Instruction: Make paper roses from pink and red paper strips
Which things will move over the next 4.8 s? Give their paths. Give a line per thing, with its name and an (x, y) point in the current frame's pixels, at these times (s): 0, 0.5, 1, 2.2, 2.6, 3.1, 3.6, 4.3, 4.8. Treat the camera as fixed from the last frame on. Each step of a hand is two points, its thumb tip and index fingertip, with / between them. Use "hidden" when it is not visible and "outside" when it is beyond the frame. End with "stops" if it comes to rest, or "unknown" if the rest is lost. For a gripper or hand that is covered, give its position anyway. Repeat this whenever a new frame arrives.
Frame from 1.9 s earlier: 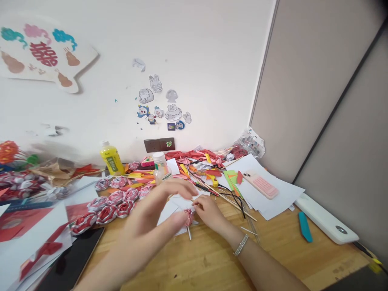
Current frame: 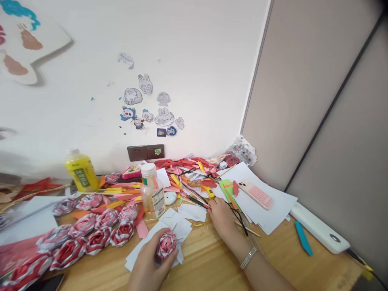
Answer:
pink and white paper rose: (166, 244) (171, 243) (174, 248) (164, 259) (160, 269) (167, 261) (170, 257) (171, 255) (173, 257)
long wooden stick: (229, 217) (223, 224) (212, 227) (201, 241) (194, 248) (209, 243) (216, 243) (214, 245) (213, 249)
left hand: (173, 247)/(169, 232) (173, 251)/(171, 232) (173, 258)/(176, 233) (168, 258)/(169, 238) (164, 263)/(166, 246) (170, 261)/(169, 240) (172, 259)/(171, 236) (174, 258)/(171, 236) (176, 260)/(175, 238)
right hand: (213, 209)/(209, 209) (200, 212)/(200, 216) (183, 237)/(177, 234) (174, 246)/(175, 256) (169, 264)/(165, 259) (179, 253)/(173, 248) (181, 244)/(176, 240) (181, 246)/(178, 248) (180, 242)/(180, 249)

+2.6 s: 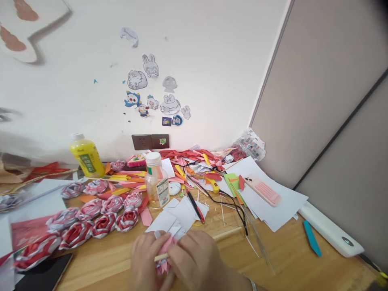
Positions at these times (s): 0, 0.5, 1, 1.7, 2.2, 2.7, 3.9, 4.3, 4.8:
pink and white paper rose: (164, 259) (171, 251) (173, 246) (174, 244) (177, 247) (174, 244) (177, 246) (180, 248) (179, 249)
long wooden stick: (200, 243) (216, 239) (222, 238) (219, 239) (219, 244) (215, 238) (215, 232) (215, 233) (218, 233)
left hand: (167, 253)/(170, 237) (173, 251)/(173, 230) (176, 248)/(174, 226) (177, 248)/(175, 227) (179, 250)/(178, 229) (178, 247)/(174, 228) (179, 250)/(179, 229) (178, 252)/(185, 233) (180, 252)/(186, 236)
right hand: (172, 255)/(169, 249) (183, 244)/(177, 239) (185, 235)/(180, 231) (185, 236)/(182, 238) (184, 233)/(183, 239) (185, 234)/(184, 239) (185, 236)/(187, 240) (187, 235)/(183, 240) (185, 234)/(189, 237)

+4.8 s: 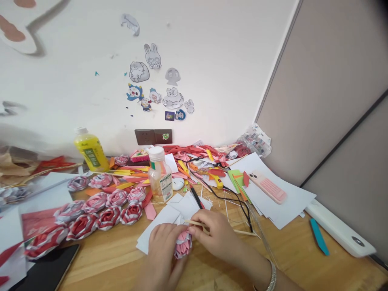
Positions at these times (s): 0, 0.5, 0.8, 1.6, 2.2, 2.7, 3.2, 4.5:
long wooden stick: (222, 229) (220, 227) (223, 230) (226, 211) stops
left hand: (183, 246)/(189, 230) (183, 242)/(183, 223) stops
right hand: (189, 229)/(192, 232) (188, 230)/(187, 232) (191, 226)/(191, 235) (191, 226)/(190, 234) (193, 224)/(191, 234) stops

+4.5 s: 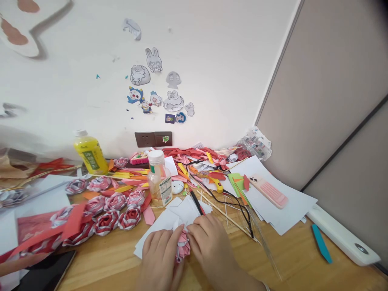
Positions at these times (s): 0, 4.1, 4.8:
right hand: (192, 227)/(189, 237) (272, 185)/(273, 183) (254, 182)/(248, 181)

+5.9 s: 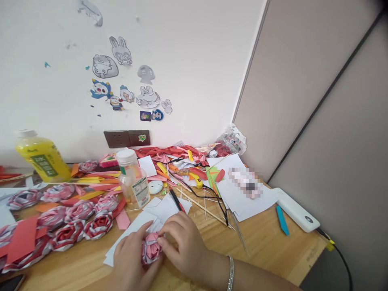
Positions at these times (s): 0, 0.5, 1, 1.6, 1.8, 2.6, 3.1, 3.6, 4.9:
pink and white paper rose: (152, 248) (151, 247) (152, 248) (152, 247) (153, 248) (153, 247) (151, 247) (154, 253) (157, 255)
left hand: (158, 246)/(152, 224) (157, 246)/(151, 222) (158, 246)/(152, 223) (150, 247)/(151, 223) (149, 249)/(152, 225) (151, 248)/(151, 224) (159, 245)/(150, 223) (156, 253)/(161, 227) (159, 256)/(164, 246)
right hand: (159, 239)/(157, 238) (161, 238)/(157, 238) (163, 236)/(158, 240) (164, 236)/(161, 240) (165, 236)/(161, 242) (165, 234)/(164, 242) (164, 234)/(162, 240) (160, 244)/(159, 248) (163, 240)/(164, 244)

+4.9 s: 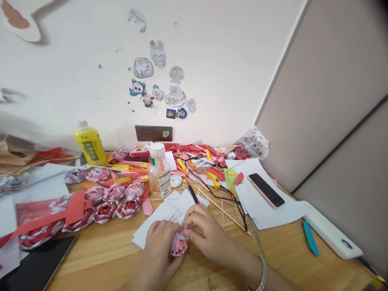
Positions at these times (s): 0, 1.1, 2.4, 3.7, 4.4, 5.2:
left hand: (179, 244)/(184, 237) (182, 243)/(185, 229) stops

